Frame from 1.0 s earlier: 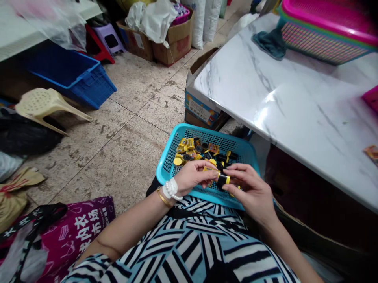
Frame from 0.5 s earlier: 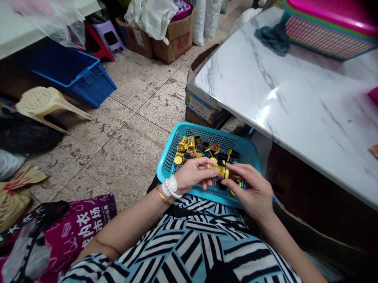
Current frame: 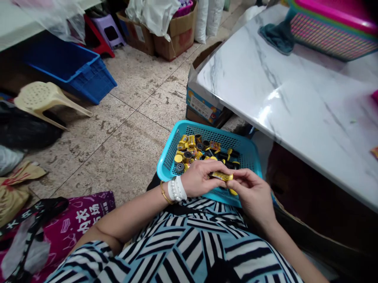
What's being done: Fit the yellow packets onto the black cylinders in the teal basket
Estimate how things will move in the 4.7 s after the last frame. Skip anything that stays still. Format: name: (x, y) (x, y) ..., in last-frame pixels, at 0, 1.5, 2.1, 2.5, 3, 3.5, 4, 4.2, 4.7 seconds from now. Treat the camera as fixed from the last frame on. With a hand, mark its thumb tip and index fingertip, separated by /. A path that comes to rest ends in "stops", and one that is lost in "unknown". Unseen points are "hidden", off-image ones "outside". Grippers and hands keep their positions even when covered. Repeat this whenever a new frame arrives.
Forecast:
teal plastic basket: (209, 161) (209, 161) (209, 161) (209, 161) (215, 166) (196, 169) (131, 161) (171, 125) (297, 76)
black cylinder with yellow cap: (225, 178) (217, 174) (217, 182) (217, 181) hidden hidden hidden hidden hidden
yellow packet sleeve: (221, 176) (214, 172) (215, 181) (216, 180) hidden hidden hidden hidden hidden
left hand: (230, 187)/(235, 176) (219, 177)/(219, 173) (219, 171)/(213, 181) (219, 173)/(215, 183) (192, 167)/(185, 153) (156, 161)/(157, 147) unknown
right hand: (227, 182)/(230, 175) (221, 181)/(222, 174) (221, 184)/(218, 175) (222, 184)/(222, 181) (251, 179)/(248, 176) (244, 177)/(244, 162) (246, 158)/(231, 148) (310, 118)/(284, 113) (370, 46)/(359, 48)

